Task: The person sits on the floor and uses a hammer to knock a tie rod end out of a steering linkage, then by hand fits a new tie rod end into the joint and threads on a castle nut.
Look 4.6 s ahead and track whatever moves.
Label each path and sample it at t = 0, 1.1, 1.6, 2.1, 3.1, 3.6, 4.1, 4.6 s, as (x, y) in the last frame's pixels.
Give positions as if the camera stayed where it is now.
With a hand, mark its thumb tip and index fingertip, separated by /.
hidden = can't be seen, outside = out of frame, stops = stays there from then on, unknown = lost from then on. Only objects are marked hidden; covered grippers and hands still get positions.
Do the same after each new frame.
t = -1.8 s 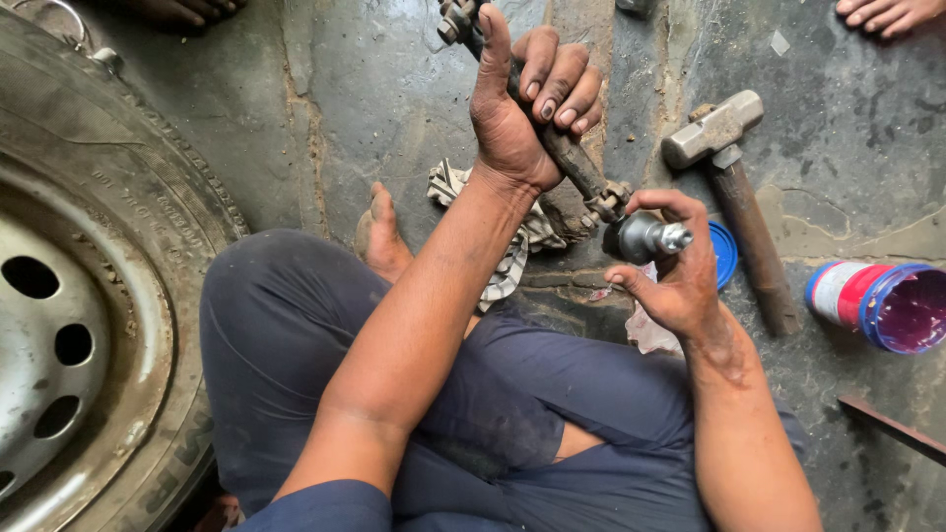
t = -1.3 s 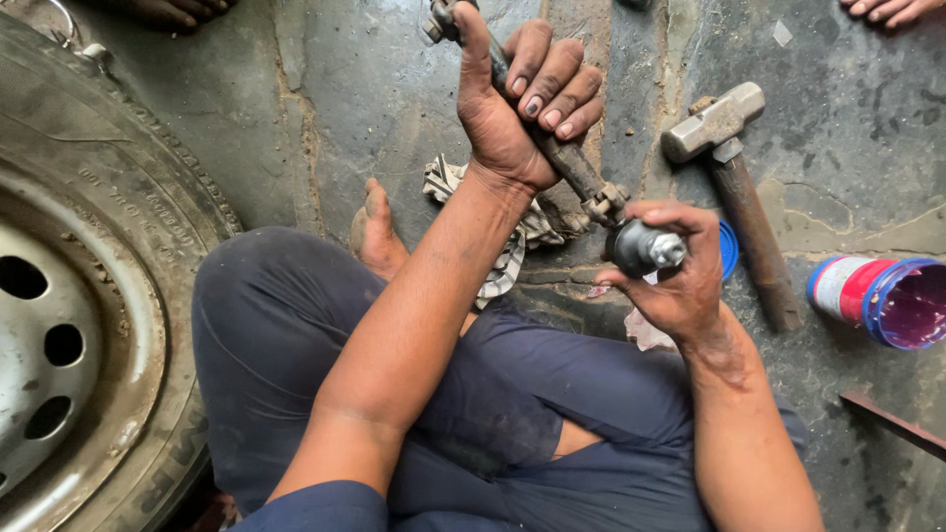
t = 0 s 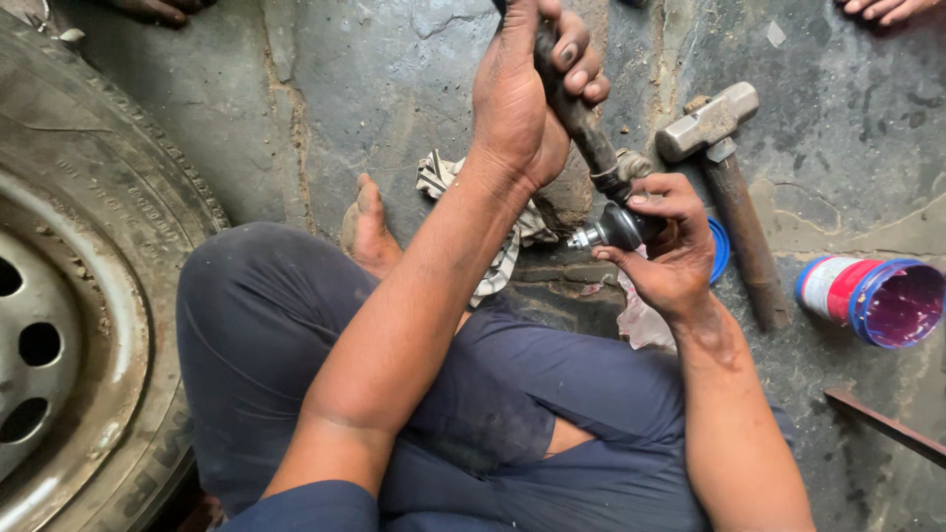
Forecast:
steering tie rod with ball-joint ends: (565, 100) (571, 84) (586, 88) (686, 227) (575, 214) (744, 121) (523, 187) (503, 182)
left hand: outside/(548, 24) (595, 0)/(599, 22) (616, 37)/(626, 33) (730, 209)/(740, 207) (590, 229)/(586, 213) (780, 272)/(672, 117) (424, 7)/(450, 25) (484, 97)/(508, 187)
right hand: (591, 257)/(635, 206) (608, 295)/(596, 225) (672, 259)/(619, 217) (910, 196)/(902, 128) (702, 287)/(699, 230) (786, 362)/(779, 309) (607, 309)/(624, 249) (647, 321)/(608, 253)

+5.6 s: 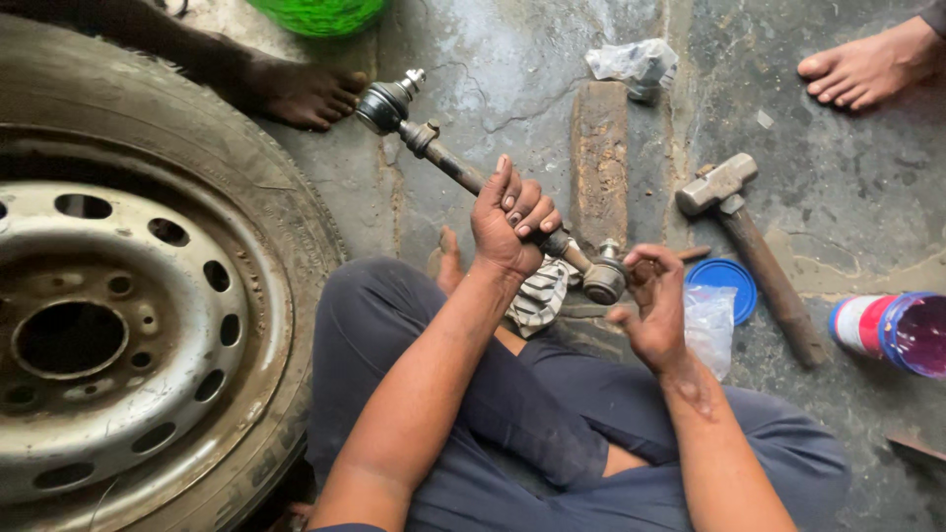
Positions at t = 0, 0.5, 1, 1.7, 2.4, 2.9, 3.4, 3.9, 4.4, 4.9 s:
left hand: (497, 157)/(503, 203) (500, 158)/(502, 203) (496, 160)/(496, 205) (504, 169)/(503, 213) (508, 170)/(505, 213) (502, 170)/(501, 211) stops
right hand: (590, 324)/(633, 257) (585, 303)/(618, 267) (612, 292)/(578, 262) (629, 285)/(597, 243) (584, 301)/(580, 293) (581, 301)/(600, 251) (633, 287)/(593, 246) (600, 310)/(653, 232) (603, 306)/(605, 296) (590, 325)/(576, 324)

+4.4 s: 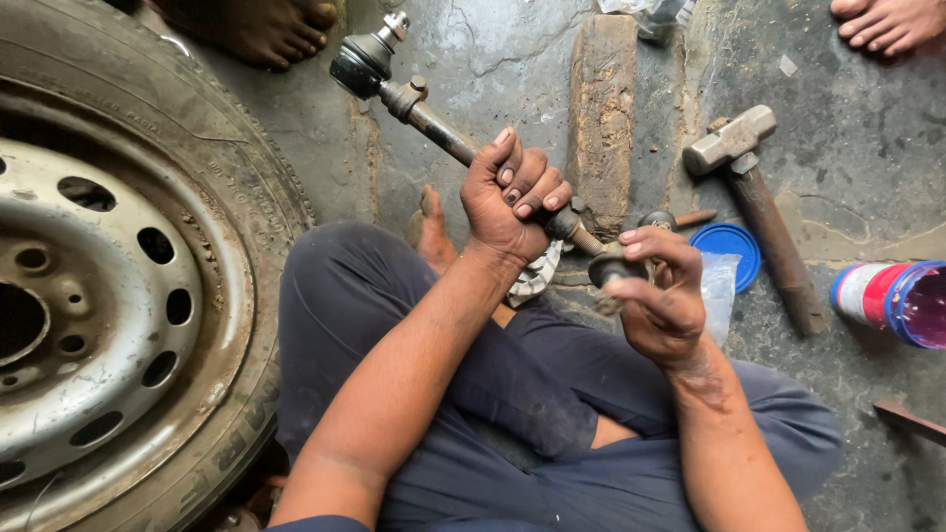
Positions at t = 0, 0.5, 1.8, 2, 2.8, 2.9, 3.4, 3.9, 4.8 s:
steering tie rod with ball-joint ends: (485, 166) (486, 165) (476, 153) (470, 158) (463, 153) (457, 153) (462, 154) (475, 157) (482, 160)
left hand: (501, 131)/(499, 178) (501, 131)/(498, 180) (508, 130)/(500, 178) (496, 126)/(490, 172) (483, 123)/(485, 162) (472, 118)/(475, 163) (489, 125)/(487, 170) (505, 131)/(499, 175) (513, 136)/(505, 179)
right hand: (607, 286)/(613, 279) (591, 305)/(577, 307) (636, 269)/(630, 216) (615, 320)/(593, 268) (611, 310)/(571, 254) (646, 285)/(590, 239) (621, 293)/(570, 267) (637, 319)/(610, 259) (591, 305)/(615, 253)

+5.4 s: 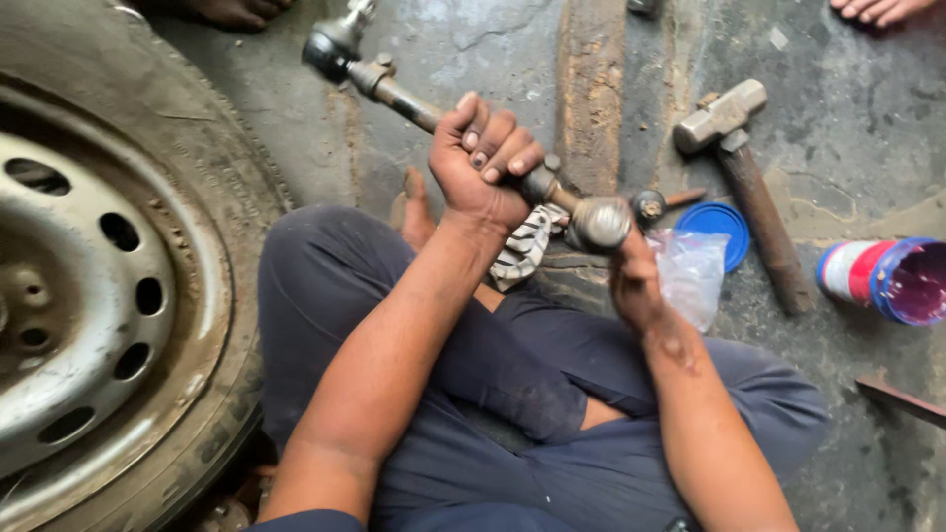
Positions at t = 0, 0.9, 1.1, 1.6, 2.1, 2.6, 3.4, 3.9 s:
steering tie rod with ball-joint ends: (461, 137) (439, 129) (458, 137) (442, 130) (469, 145) (450, 140) (465, 149) (472, 150)
left hand: (472, 94)/(469, 144) (448, 94)/(455, 134) (474, 101)/(478, 143) (449, 90)/(455, 136) (481, 109)/(478, 152) (452, 97)/(458, 140) (484, 116)/(482, 156) (492, 116)/(486, 160)
right hand: (617, 256)/(577, 242) (620, 256)/(607, 194) (646, 275)/(610, 201) (580, 257)/(555, 232) (629, 264)/(614, 186) (654, 263)/(586, 254) (592, 269)/(589, 250) (614, 211)/(594, 213)

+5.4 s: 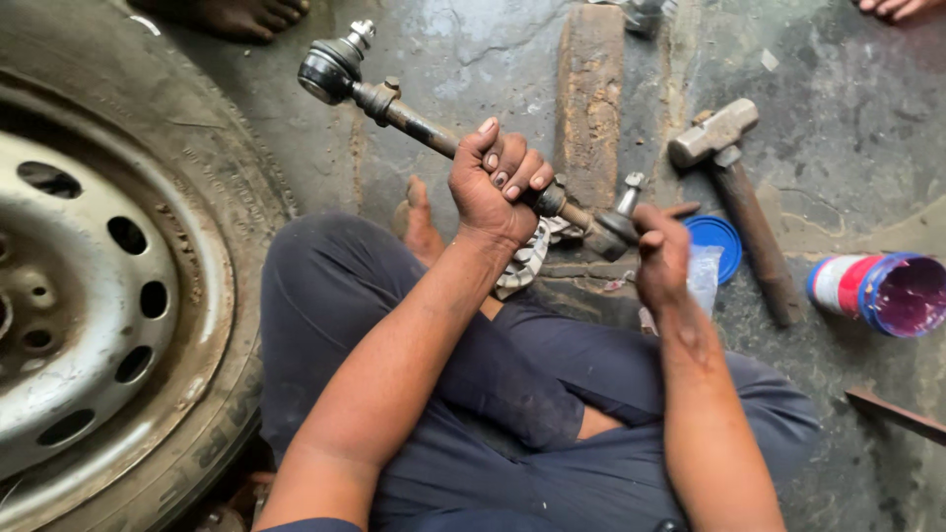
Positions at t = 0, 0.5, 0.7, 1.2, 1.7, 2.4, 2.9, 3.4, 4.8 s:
left hand: (487, 121)/(483, 165) (475, 125)/(476, 165) (482, 119)/(481, 163) (472, 127)/(474, 166) (473, 124)/(476, 163) (460, 119)/(463, 159) (464, 133)/(469, 169) (476, 120)/(477, 163) (466, 125)/(471, 165)
right hand: (649, 236)/(602, 217) (622, 243)/(617, 196) (638, 247)/(605, 206) (613, 248)/(611, 204) (632, 247)/(672, 161) (628, 281)/(578, 265) (588, 262)/(578, 222) (659, 215)/(650, 151) (636, 235)/(603, 210)

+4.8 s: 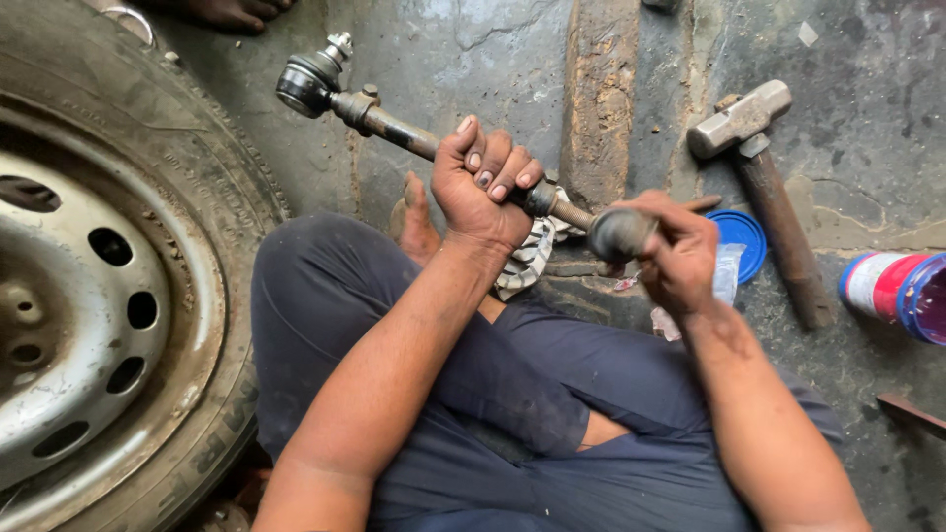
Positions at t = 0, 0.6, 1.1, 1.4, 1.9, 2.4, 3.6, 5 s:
steering tie rod with ball-joint ends: (458, 158) (463, 159) (459, 159) (462, 159) (458, 155) (464, 157) (467, 156) (481, 186)
left hand: (466, 120)/(471, 164) (472, 120)/(477, 163) (467, 118)/(470, 162) (477, 123)/(480, 165) (468, 118)/(473, 160) (474, 119)/(478, 164) (433, 99)/(464, 158) (441, 115)/(464, 167)
right hand: (648, 244)/(614, 214) (613, 258)/(624, 201) (640, 282)/(659, 165) (609, 256)/(617, 202) (612, 275)/(642, 176) (642, 261)/(619, 198) (675, 193)/(613, 185) (628, 295)/(626, 220)

